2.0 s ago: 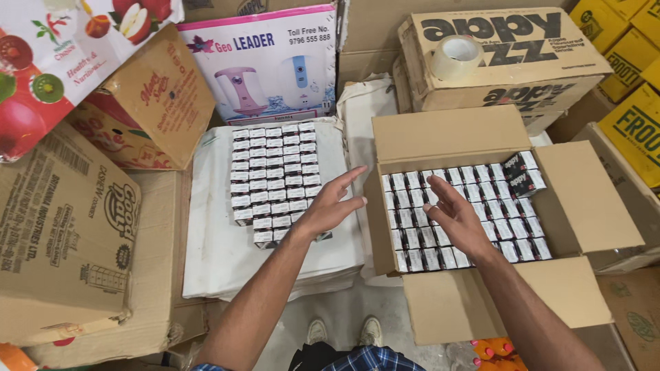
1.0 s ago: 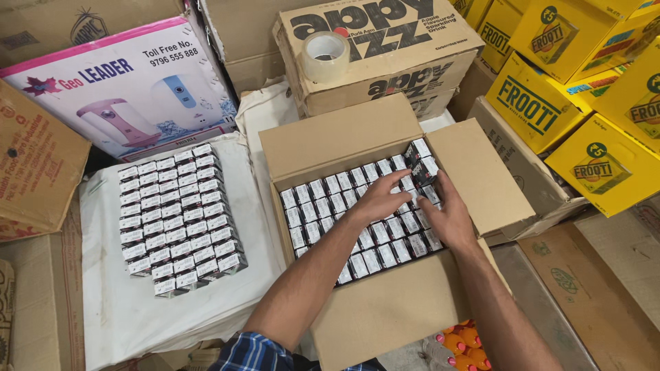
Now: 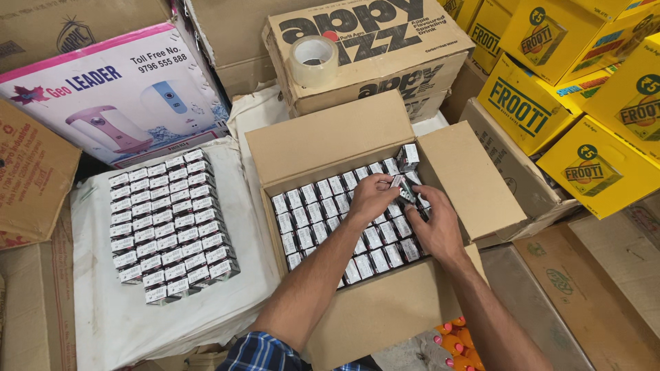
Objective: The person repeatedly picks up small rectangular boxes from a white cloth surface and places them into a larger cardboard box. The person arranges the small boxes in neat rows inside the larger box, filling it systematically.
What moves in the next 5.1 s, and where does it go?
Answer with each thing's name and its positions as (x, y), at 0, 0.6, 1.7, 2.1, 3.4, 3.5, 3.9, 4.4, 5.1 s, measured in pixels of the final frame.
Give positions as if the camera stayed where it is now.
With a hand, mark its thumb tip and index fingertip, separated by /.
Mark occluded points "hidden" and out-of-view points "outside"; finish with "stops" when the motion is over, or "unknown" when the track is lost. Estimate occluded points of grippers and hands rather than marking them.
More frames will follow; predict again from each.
small black and white box: (402, 188) (365, 225) (128, 284) (125, 289) (134, 289) stops
left hand: (400, 190)/(390, 180) (344, 225)/(357, 209) (98, 307)/(95, 285) (84, 323)/(89, 301) (88, 306)/(75, 278) (84, 309)/(73, 271) (105, 289)/(107, 239) (237, 228)/(241, 180) (375, 194)/(378, 159)
right hand: (407, 209)/(412, 188) (374, 230)/(372, 201) (118, 305)/(117, 278) (120, 303)/(113, 283) (110, 310)/(120, 266) (112, 306)/(124, 261) (151, 272)/(164, 226) (283, 224)/(295, 180) (401, 194)/(415, 168)

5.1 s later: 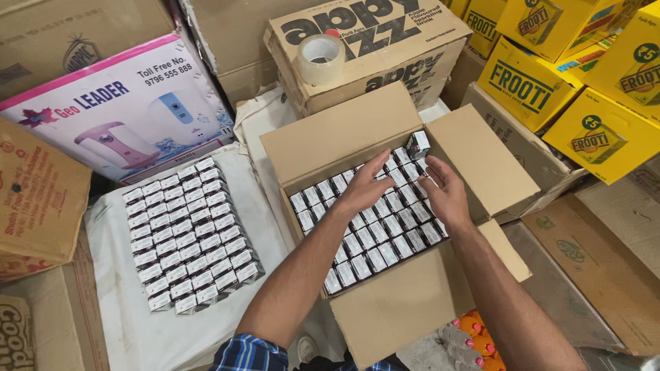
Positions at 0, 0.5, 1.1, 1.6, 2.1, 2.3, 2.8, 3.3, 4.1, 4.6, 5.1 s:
small black and white box: (418, 143) (419, 146) (409, 152) (378, 160) (274, 197) (221, 231) (152, 300) (160, 321) stops
left hand: (393, 183)/(391, 149) (424, 161)/(413, 145) (416, 157)/(404, 146) (375, 162)/(365, 148) (260, 203)/(251, 184) (204, 241)/(195, 221) (130, 319)/(119, 299) (149, 337)/(138, 318) (159, 331)/(152, 323) (110, 327)/(102, 306) (201, 282)/(198, 254)
right hand: (419, 181)/(429, 155) (423, 169)/(435, 143) (417, 168)/(417, 150) (385, 166)/(388, 146) (279, 209)/(278, 174) (222, 242)/(214, 213) (153, 315)/(144, 290) (155, 333)/(148, 315) (170, 330)/(160, 319) (169, 306)/(170, 267) (276, 237)/(274, 213)

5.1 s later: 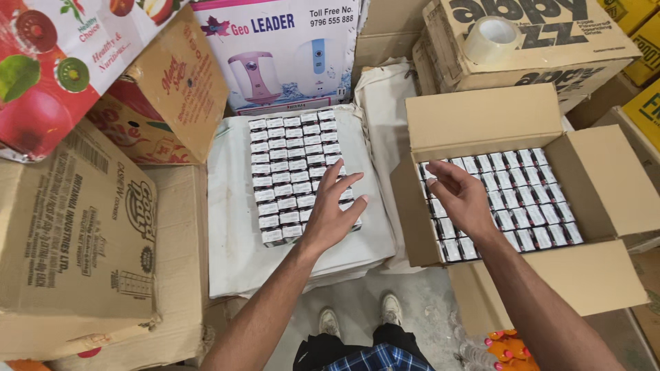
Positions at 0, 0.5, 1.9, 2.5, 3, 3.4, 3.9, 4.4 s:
left hand: (364, 200)/(361, 176) (432, 191)/(426, 170) (423, 196)/(418, 158) (426, 197)/(421, 158) (426, 196)/(424, 158) (423, 192)/(418, 162) (426, 189)/(418, 165) (430, 187)/(419, 167)
right hand: (427, 184)/(430, 163) (442, 185)/(435, 169) (428, 181)/(421, 168) (421, 183)/(418, 167) (427, 178)/(424, 164) (424, 179)/(422, 163) (415, 176)/(418, 175) (419, 176)/(416, 174)

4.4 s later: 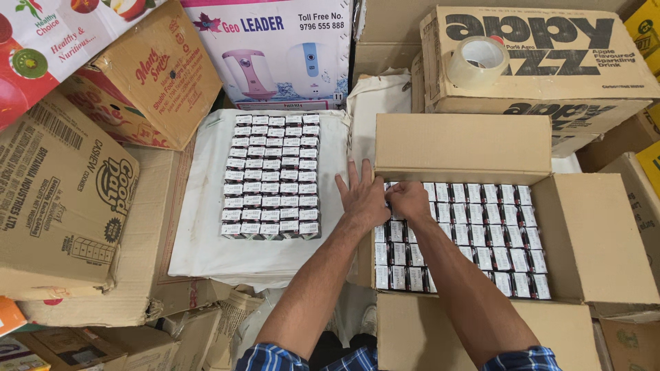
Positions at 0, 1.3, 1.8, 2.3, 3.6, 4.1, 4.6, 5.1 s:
small black and white box: (382, 194) (382, 194) (396, 197) (400, 198) (317, 161) (309, 118) (310, 109) (309, 108)
left hand: (384, 211)/(379, 187) (382, 206)/(384, 189) (382, 213)/(390, 193) (388, 206)/(395, 185) (296, 158)/(303, 154) (276, 93)/(297, 109) (276, 90)/(299, 107) (273, 88)/(292, 104)
right hand: (387, 196)/(385, 193) (387, 201)/(388, 202) (384, 209)/(395, 191) (395, 199)/(398, 181) (318, 169)/(322, 153) (314, 121)/(320, 107) (308, 86)/(313, 97) (316, 90)/(322, 100)

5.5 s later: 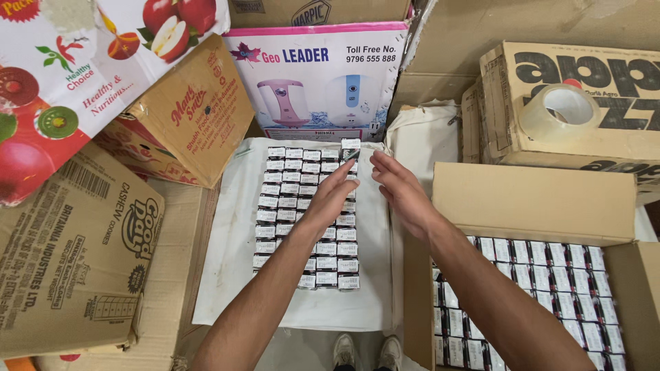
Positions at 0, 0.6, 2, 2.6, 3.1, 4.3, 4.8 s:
small black and white box: hidden (445, 277) (442, 258) (454, 254) (421, 237) (346, 163) (347, 159)
left hand: (357, 178)/(351, 160) (418, 276)/(425, 252) (438, 288)/(437, 254) (458, 275)/(452, 246) (418, 252)/(410, 226) (314, 152)/(334, 158) (320, 149)/(334, 157)
right hand: (373, 173)/(379, 151) (461, 264)/(451, 234) (437, 274)/(428, 238) (462, 259)/(463, 231) (430, 238)/(428, 233) (360, 140)/(354, 155) (358, 138)/(352, 151)

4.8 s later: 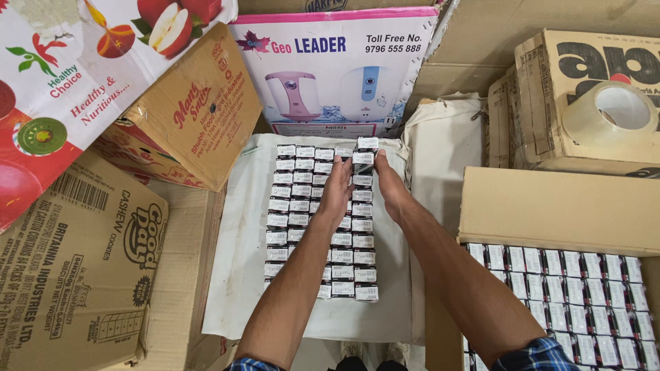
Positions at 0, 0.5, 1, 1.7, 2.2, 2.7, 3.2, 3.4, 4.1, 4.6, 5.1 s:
small black and white box: hidden hidden hidden hidden hidden (478, 316) (493, 313) (494, 306) (405, 253) (370, 202) (365, 176)
left hand: (336, 154)/(349, 159) (340, 156)/(347, 157) (386, 220)/(391, 205) (485, 333)/(484, 322) (474, 334)/(470, 307) (473, 337)/(468, 297) (491, 341)/(487, 294) (501, 340)/(490, 288) (412, 272)/(389, 252) (336, 209)/(356, 204) (324, 172)/(351, 171)
right hand: (380, 143)/(369, 154) (390, 150)/(381, 159) (419, 234)/(408, 210) (481, 327)/(470, 307) (480, 332)/(472, 305) (475, 327)/(470, 293) (500, 338)/(495, 296) (504, 336)/(497, 284) (410, 271)/(410, 237) (376, 209)/(380, 186) (369, 186)/(375, 164)

